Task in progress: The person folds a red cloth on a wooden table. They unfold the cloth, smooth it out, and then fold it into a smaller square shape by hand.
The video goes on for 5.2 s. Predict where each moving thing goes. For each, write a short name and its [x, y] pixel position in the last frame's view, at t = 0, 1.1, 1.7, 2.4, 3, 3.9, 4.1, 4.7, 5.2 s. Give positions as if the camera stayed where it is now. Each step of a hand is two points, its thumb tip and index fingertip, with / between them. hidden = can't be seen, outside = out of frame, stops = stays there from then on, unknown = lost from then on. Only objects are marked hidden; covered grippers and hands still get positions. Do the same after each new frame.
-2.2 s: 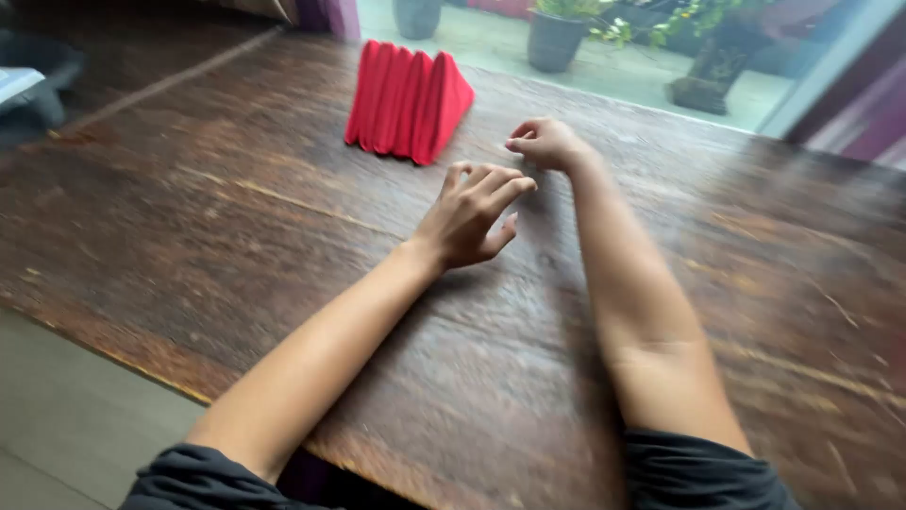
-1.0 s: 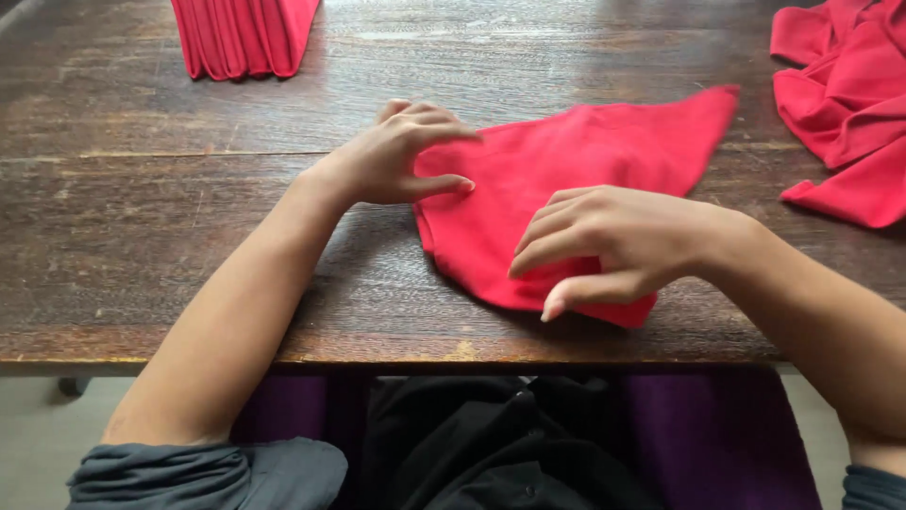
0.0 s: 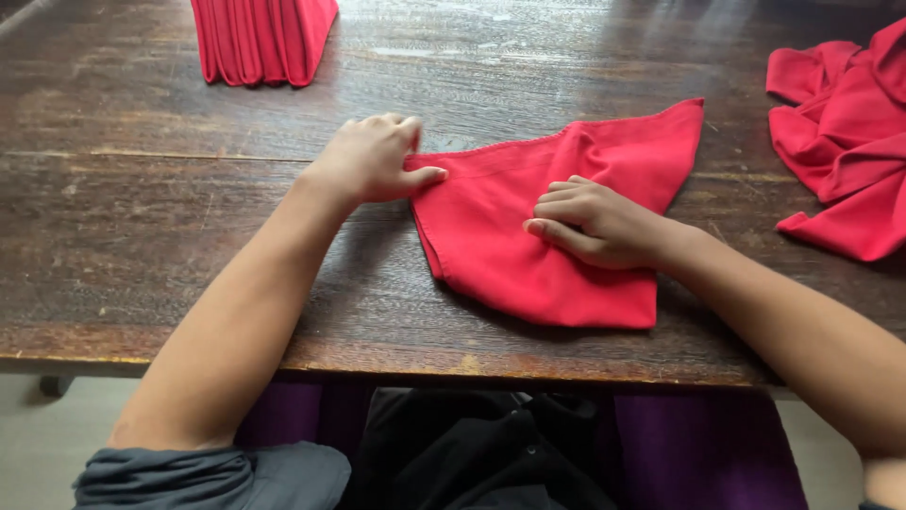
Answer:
red cloth napkin: [559, 220] [555, 224] [545, 207] [504, 91] [507, 152] [528, 213] [531, 217] [514, 214] [505, 220]
left hand: [443, 175]/[411, 154] [432, 168]/[451, 124] [460, 143]/[443, 89] [259, 34]/[256, 23] [352, 68]/[357, 72] [489, 249]/[506, 189] [475, 261]/[502, 210] [461, 389]/[448, 402] [450, 382]/[470, 379]
right hand: [532, 228]/[559, 242] [526, 238]/[499, 202] [529, 240]/[506, 185] [761, 69]/[746, 83] [587, 198]/[573, 156] [530, 274]/[588, 258] [534, 274]/[593, 257] [538, 275]/[516, 227] [536, 282]/[508, 227]

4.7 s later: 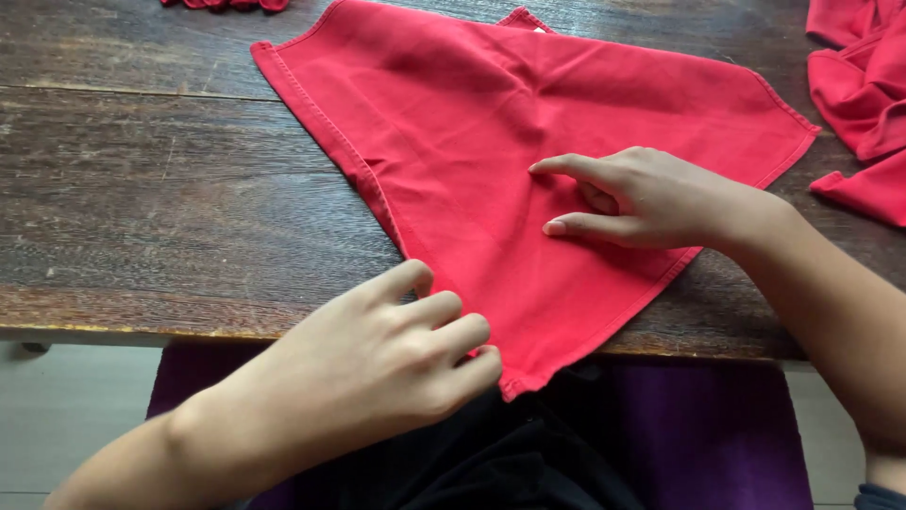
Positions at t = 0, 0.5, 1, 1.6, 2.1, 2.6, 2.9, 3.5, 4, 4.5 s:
red cloth napkin: [531, 163] [520, 169] [519, 174] [517, 172] [518, 147] [529, 171] [538, 197] [552, 288] [579, 282] [530, 179]
left hand: [472, 362]/[458, 377] [459, 353]/[482, 350] [475, 383]/[495, 356] [526, 375]/[521, 381] [480, 284]/[495, 274] [435, 344]/[486, 299] [449, 349]/[495, 284] [534, 142]/[533, 83] [496, 130]/[495, 73] [378, 235]/[364, 96]
right hand: [554, 233]/[530, 178] [553, 241]/[523, 178] [552, 240]/[523, 174] [552, 242]/[523, 174] [560, 235]/[521, 181] [604, 324]/[588, 315] [630, 385]/[634, 372] outside/[817, 480] outside [520, 50]/outside

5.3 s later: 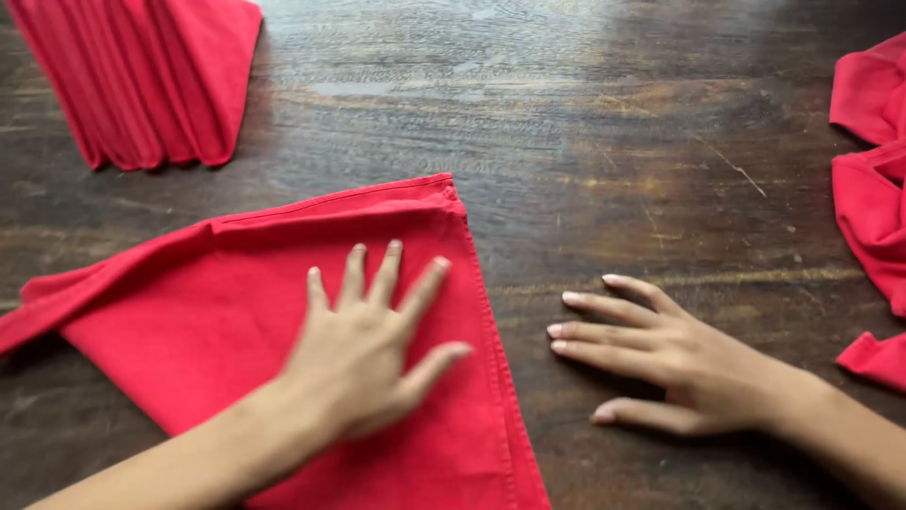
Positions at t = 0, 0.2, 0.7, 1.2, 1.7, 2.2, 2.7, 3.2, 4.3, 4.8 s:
red cloth napkin: [311, 333] [430, 264] [492, 256] [528, 179] [505, 197] [491, 198] [490, 203] [484, 212] [475, 196] [537, 204]
left hand: [459, 352]/[438, 259] [559, 375]/[569, 254] [573, 278]/[623, 217] [517, 372]/[532, 276] [372, 333]/[419, 267] [393, 318]/[429, 309] [389, 343]/[415, 319] [397, 317]/[405, 250] [357, 293]/[391, 257] [332, 310]/[333, 246]
right hand: [598, 418]/[556, 349] [616, 313]/[601, 250] [646, 233]/[652, 199] [637, 296]/[631, 246] [652, 288]/[636, 255] [650, 280]/[648, 266] [664, 255]/[661, 257] [671, 273]/[660, 271] [660, 306]/[652, 280] [639, 298]/[620, 265]

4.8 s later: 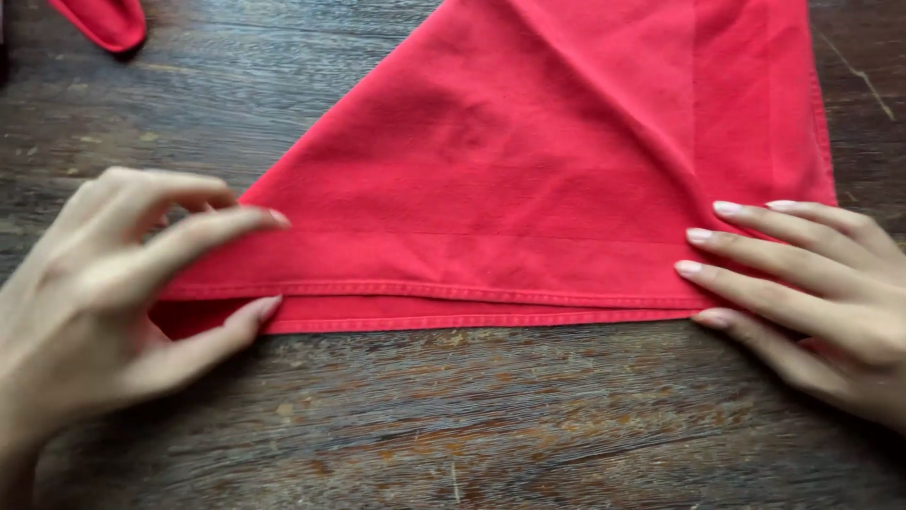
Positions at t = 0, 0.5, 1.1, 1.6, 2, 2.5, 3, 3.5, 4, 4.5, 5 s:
red cloth napkin: [580, 170] [668, 160] [646, 184] [594, 206] [603, 217] [598, 224] [596, 227] [595, 229] [616, 226] [587, 210] [542, 213]
left hand: [273, 301]/[271, 213] [371, 321]/[375, 252] [328, 305]/[337, 239] [310, 309]/[339, 291] [300, 305]/[330, 295] [282, 346]/[328, 315] [285, 362]/[329, 335] [305, 390]/[333, 338] [416, 403]/[469, 320] [506, 362]/[533, 280] [474, 288]/[490, 164]
right hand: [703, 315]/[686, 267] [707, 328]/[702, 236] [641, 322]/[638, 293] [693, 363]/[646, 309] [687, 362]/[650, 343] [690, 370]/[656, 346] [704, 392]/[663, 369] [682, 419]/[648, 362] [608, 389]/[589, 358] [654, 370]/[624, 335] [686, 393]/[621, 336]

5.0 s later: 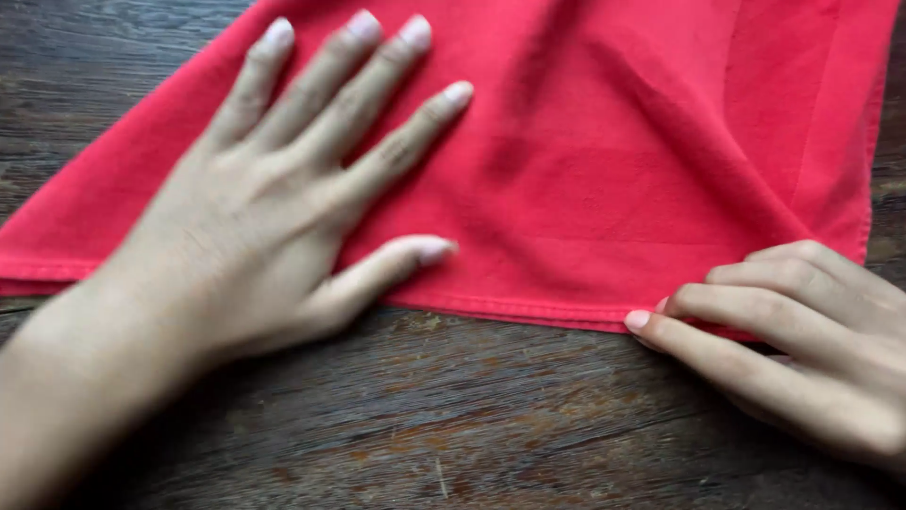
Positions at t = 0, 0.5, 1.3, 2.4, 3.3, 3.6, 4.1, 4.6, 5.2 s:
red cloth napkin: [538, 156] [433, 134] [401, 127] [411, 141] [414, 137] [411, 137] [410, 136] [407, 138] [539, 145]
left hand: [453, 261]/[466, 89] [377, 174]/[304, 67] [455, 292]/[453, 290] [471, 337]/[527, 314] [502, 323]/[508, 271] [488, 340]/[543, 291] [479, 283]/[505, 183] [464, 266]/[494, 161] [460, 404]/[541, 319]
right hand: [718, 375]/[637, 307] [687, 294]/[699, 257] [702, 341]/[668, 307] [687, 356]/[663, 318] [667, 335]/[649, 304] [661, 330]/[646, 306] [654, 326]/[649, 279] [661, 338]/[644, 312] [805, 429]/[733, 348]

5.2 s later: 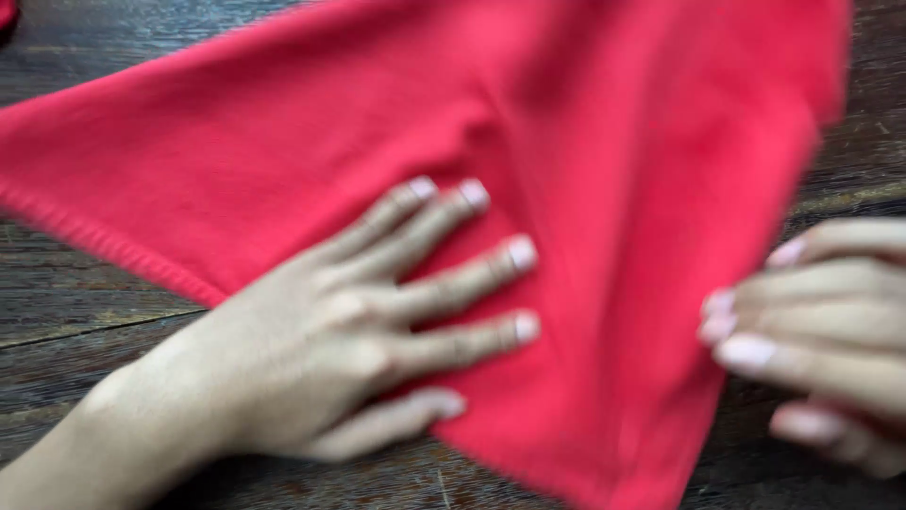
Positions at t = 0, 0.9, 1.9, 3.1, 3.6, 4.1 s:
red cloth napkin: [524, 170] [432, 65] [411, 52] [424, 63] [443, 59] [444, 68]
left hand: [456, 411]/[530, 330] outside [458, 231]/[462, 138] [382, 160]/[446, 122] [385, 158]/[445, 112] [411, 199]/[436, 202]
right hand: [793, 430]/[719, 353] [699, 283]/[741, 179] [804, 148]/outside [853, 82]/outside unknown

